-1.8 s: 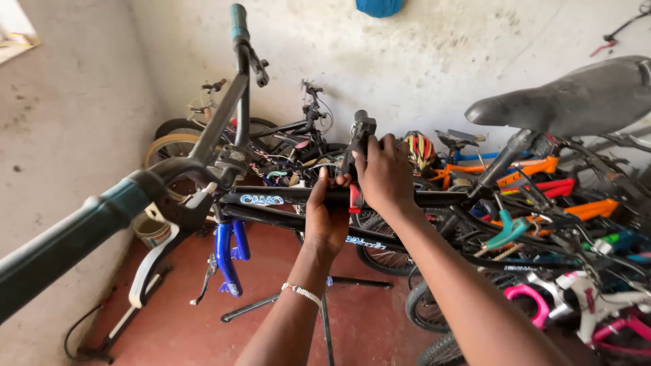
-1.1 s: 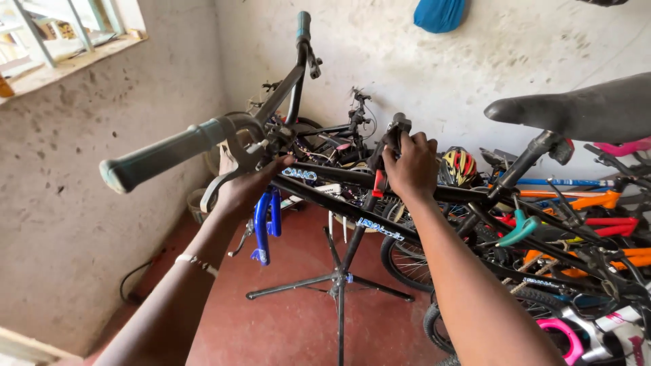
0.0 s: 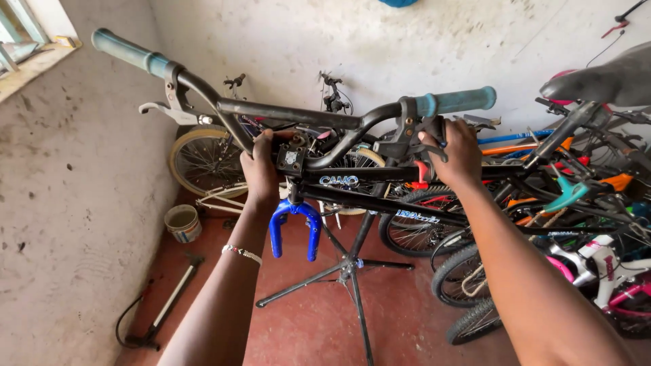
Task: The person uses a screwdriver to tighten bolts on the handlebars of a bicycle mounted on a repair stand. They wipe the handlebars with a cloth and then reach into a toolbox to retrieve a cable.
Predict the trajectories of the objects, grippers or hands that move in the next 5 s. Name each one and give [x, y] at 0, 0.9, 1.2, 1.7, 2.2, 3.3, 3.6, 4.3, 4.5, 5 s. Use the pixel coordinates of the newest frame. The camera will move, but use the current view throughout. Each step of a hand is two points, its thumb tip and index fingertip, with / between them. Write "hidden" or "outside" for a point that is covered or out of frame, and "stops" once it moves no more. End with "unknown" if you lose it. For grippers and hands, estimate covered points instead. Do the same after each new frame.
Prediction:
black BMX bike frame with blue fork: [341, 178] [329, 181] [332, 182] [349, 181] [324, 180] [298, 181] [307, 177] [338, 186] [355, 213] [409, 223]
dark grey cloth: [434, 134] [460, 106] [387, 125] [233, 123] [344, 153] [324, 176] [382, 134] [408, 194] [427, 207] [483, 179]
left hand: [269, 128]/[287, 128] [271, 144]/[292, 140] [281, 143]/[296, 138] [276, 138]/[287, 142] [278, 140]/[286, 141] [179, 76]/[179, 111] [188, 82]/[180, 113] [198, 93]/[193, 117] [232, 99]/[229, 121] [338, 125]/[317, 145]
right hand: [423, 134]/[437, 135] [491, 86]/[475, 96] [360, 110]/[376, 94] [238, 153]/[252, 133] [362, 138]/[373, 117] [290, 141]/[328, 114] [429, 104]/[425, 106] [429, 156]/[467, 170] [437, 151]/[470, 159] [487, 159]/[494, 169]

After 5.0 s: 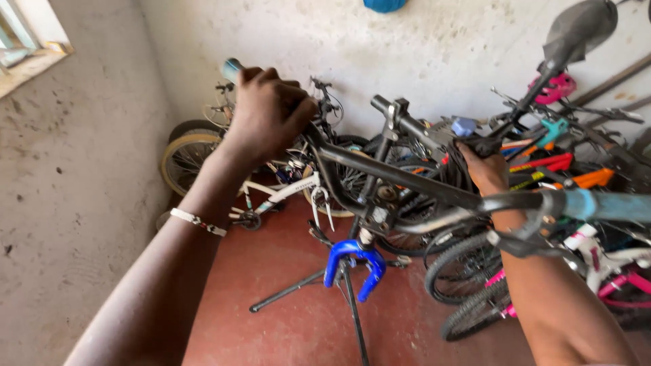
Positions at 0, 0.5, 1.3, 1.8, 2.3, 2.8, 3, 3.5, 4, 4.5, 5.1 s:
black BMX bike frame with blue fork: [392, 208] [388, 213] [419, 227] [476, 240] [424, 229] [391, 218] [383, 212] [386, 211] [381, 208] [376, 204] [411, 203]
dark grey cloth: [463, 168] [636, 233] [632, 252] outside outside [626, 230] [594, 242] [499, 236] [433, 239] [426, 254] [310, 214]
left hand: [316, 107]/[298, 128] [303, 104]/[285, 131] [349, 112]/[328, 147] [447, 120]/[417, 154] [356, 117]/[340, 146] [309, 105]/[301, 131] [313, 98]/[305, 129] [314, 105]/[299, 123] [312, 109]/[295, 129] [309, 107]/[296, 127] [305, 107]/[296, 124]
right hand: [465, 149]/[473, 159] outside/[635, 167] outside outside outside [613, 205]/[601, 191] [498, 235]/[562, 188] [511, 159]/[513, 199] [417, 215]/[419, 174] [404, 205]/[416, 179] [336, 193]/[321, 151]

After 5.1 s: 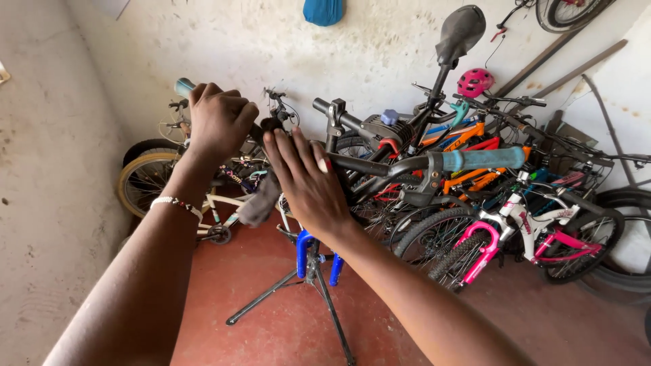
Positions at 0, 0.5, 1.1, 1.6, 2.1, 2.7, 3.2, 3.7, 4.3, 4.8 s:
black BMX bike frame with blue fork: [356, 183] [328, 195] [329, 190] [330, 191] [331, 193] [339, 190] [341, 196] [333, 182] [335, 178] [306, 194]
dark grey cloth: [264, 188] [333, 179] [338, 239] [359, 213] [350, 217] [360, 262] [354, 291] [325, 211] [315, 215] [345, 225]
left hand: [254, 108]/[248, 123] [256, 108]/[246, 128] [255, 108]/[244, 127] [256, 109]/[245, 127] [254, 111]/[245, 130] [246, 99]/[233, 95] [351, 269]/[336, 237] [311, 203]/[289, 204] [292, 169]/[317, 184] [283, 231]/[311, 237]
right hand: [284, 170]/[267, 137] [362, 219]/[349, 189] [341, 216]/[376, 204] [386, 173]/[414, 167] [397, 179]/[371, 176] [357, 229]/[360, 237] [349, 242]/[349, 232] [332, 211]/[344, 181] [313, 212]/[325, 198] [351, 163]/[352, 192]

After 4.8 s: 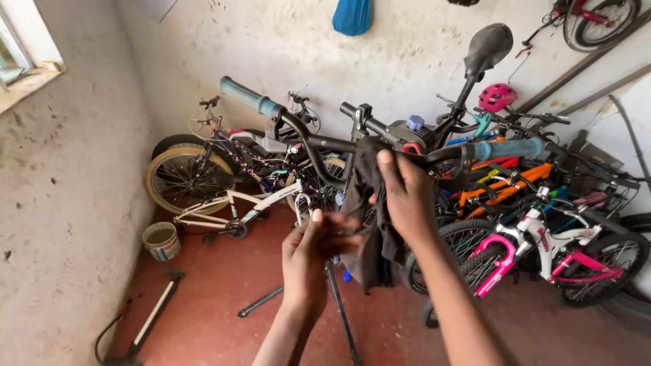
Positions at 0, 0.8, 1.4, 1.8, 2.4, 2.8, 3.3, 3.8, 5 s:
black BMX bike frame with blue fork: [341, 181] [383, 169] [361, 170] [357, 189] [357, 189] [357, 189] [357, 189] [357, 189] [361, 173]
dark grey cloth: [368, 219] [371, 242] [362, 182] [376, 202] [392, 207] stops
teal T-handle hex screwdriver: [482, 123] [482, 123] [482, 123] [482, 123] [482, 123] [485, 120] [536, 139] outside [513, 138]
left hand: [319, 213]/[343, 221] [385, 192]/[392, 179] [362, 187]/[366, 179] [444, 222]/[443, 230] [504, 151]/[487, 149] [504, 117]/[477, 114] [553, 139]/[536, 138] [590, 207]/[592, 208] [472, 146]/[460, 155]
right hand: [384, 156]/[381, 184] [396, 204]/[399, 202] [374, 205]/[376, 181] [436, 218]/[424, 203] [521, 162]/[514, 155] [497, 124]/[491, 119] [532, 139]/[527, 137] outside [510, 145]/[509, 131]

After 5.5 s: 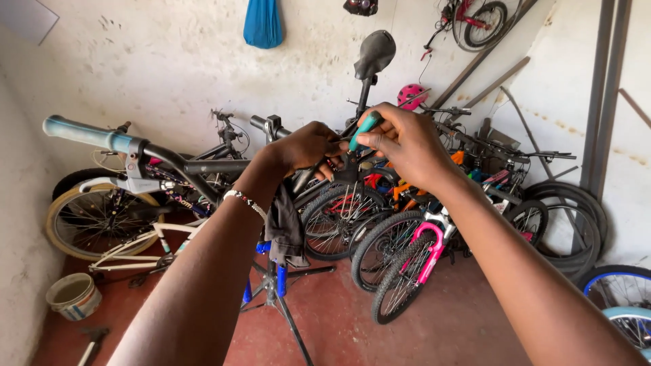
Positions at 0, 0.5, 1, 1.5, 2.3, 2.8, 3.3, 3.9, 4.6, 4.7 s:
black BMX bike frame with blue fork: [290, 188] [288, 184] [286, 183] [285, 176] [285, 182] [286, 181] [286, 181] [278, 184] [279, 193] [284, 191]
teal T-handle hex screwdriver: [364, 130] [360, 130] [359, 137] [358, 126] [365, 130] [367, 129] [368, 135] [366, 133] [326, 152] [329, 149]
left hand: [349, 148]/[346, 152] [347, 143]/[345, 150] [341, 157]/[345, 147] [338, 152]/[345, 145] [336, 150]/[342, 145] [337, 149]/[340, 141] [336, 152]/[339, 140] [335, 152]/[337, 143] [335, 151]/[334, 137] [342, 161]/[339, 143]
right hand: [359, 137]/[358, 121] [359, 133]/[367, 120] [348, 141]/[343, 142] [341, 125]/[350, 121] [365, 127]/[387, 137] [354, 124]/[364, 160] [349, 135]/[335, 137] [348, 136]/[340, 135] [362, 110]/[352, 104] [360, 104]/[358, 94]

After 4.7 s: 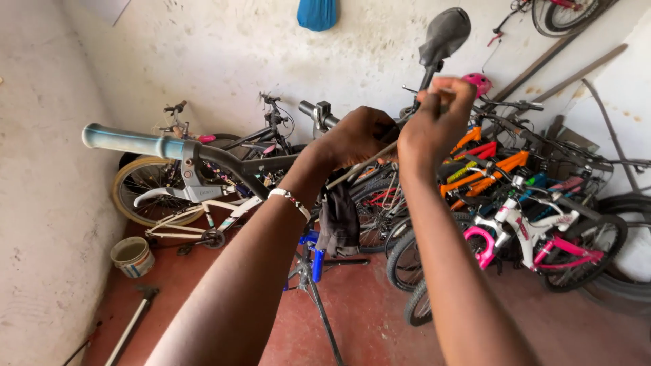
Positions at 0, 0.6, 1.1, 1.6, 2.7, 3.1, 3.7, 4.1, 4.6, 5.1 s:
black BMX bike frame with blue fork: [331, 183] [335, 185] [340, 180] [341, 178] [334, 185] [321, 186] [300, 196] [306, 193] [298, 195] [284, 207]
teal T-handle hex screwdriver: [394, 146] [432, 132] [415, 133] [400, 122] [412, 111] [407, 112] [388, 89] [407, 110] [397, 94] [308, 195]
left hand: [404, 159]/[402, 138] [421, 150]/[409, 143] [390, 149]/[404, 125] [391, 144]/[403, 127] [395, 142]/[394, 137] [264, 141]/[263, 137] [215, 155]/[210, 159] [216, 149]/[213, 149] [193, 152]/[204, 150] [194, 178]/[199, 169]
right hand: [438, 95]/[438, 84] [423, 135]/[418, 128] [408, 141]/[424, 132] [389, 133]/[442, 139] [382, 98]/[386, 114] [379, 108]/[391, 104] [375, 95]/[393, 97] [393, 119]/[389, 123] [399, 93]/[391, 92] [275, 157]/[302, 187]

